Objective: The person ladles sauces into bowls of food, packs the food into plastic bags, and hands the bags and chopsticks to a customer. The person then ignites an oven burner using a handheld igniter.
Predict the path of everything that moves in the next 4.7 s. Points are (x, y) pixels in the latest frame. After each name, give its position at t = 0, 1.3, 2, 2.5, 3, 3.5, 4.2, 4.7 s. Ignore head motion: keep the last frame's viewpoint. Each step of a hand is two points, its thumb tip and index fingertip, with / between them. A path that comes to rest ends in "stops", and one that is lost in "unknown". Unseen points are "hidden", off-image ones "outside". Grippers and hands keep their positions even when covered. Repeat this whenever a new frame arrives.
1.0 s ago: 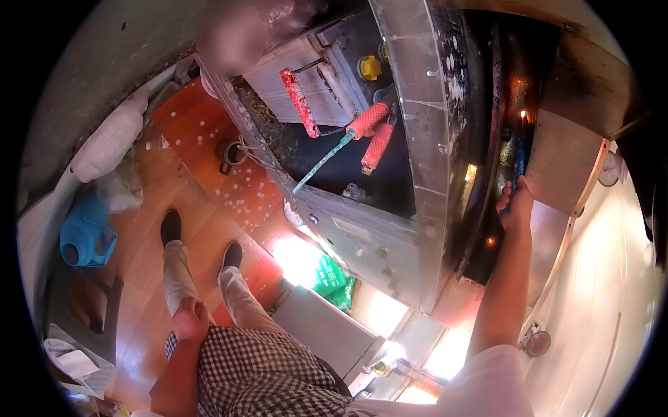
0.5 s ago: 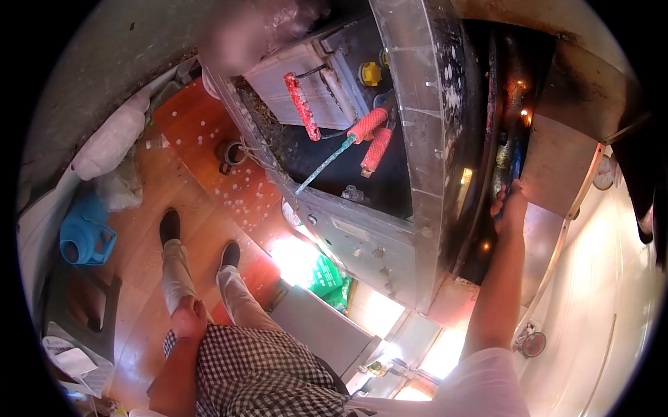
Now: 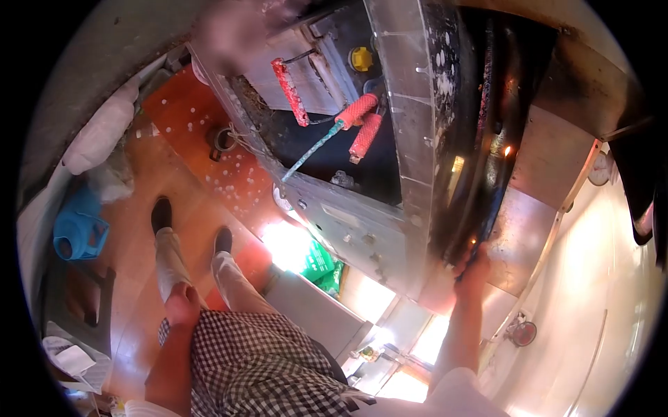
blue handheld igniter: (487, 224) (521, 135) (502, 221) (296, 262) (294, 221) (309, 302) hidden hidden
left hand: (192, 289)/(189, 291) (193, 291)/(190, 292) (198, 295)/(194, 296) (201, 347)/(195, 348) (223, 389)/(214, 388) outside/(206, 416) outside unknown
right hand: (485, 242)/(472, 247) (517, 176)/(501, 177) (452, 286)/(456, 267) (316, 296)/(321, 285) (318, 288)/(320, 279) (301, 341)/(299, 337) (267, 307)/(268, 309) (257, 325)/(259, 327)

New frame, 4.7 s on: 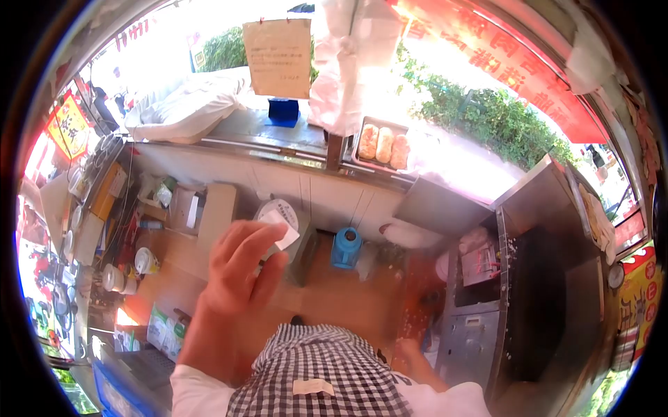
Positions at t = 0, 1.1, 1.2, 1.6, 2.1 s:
left hand: (278, 253)/(282, 229) (347, 317)/(363, 293) (356, 318)/(371, 291) (366, 303)/(379, 274) (404, 294)/(418, 263)
right hand: (397, 339)/(396, 342) (386, 320)/(385, 323) (387, 318)/(386, 322) (390, 322)/(389, 326) (388, 313)/(387, 316)

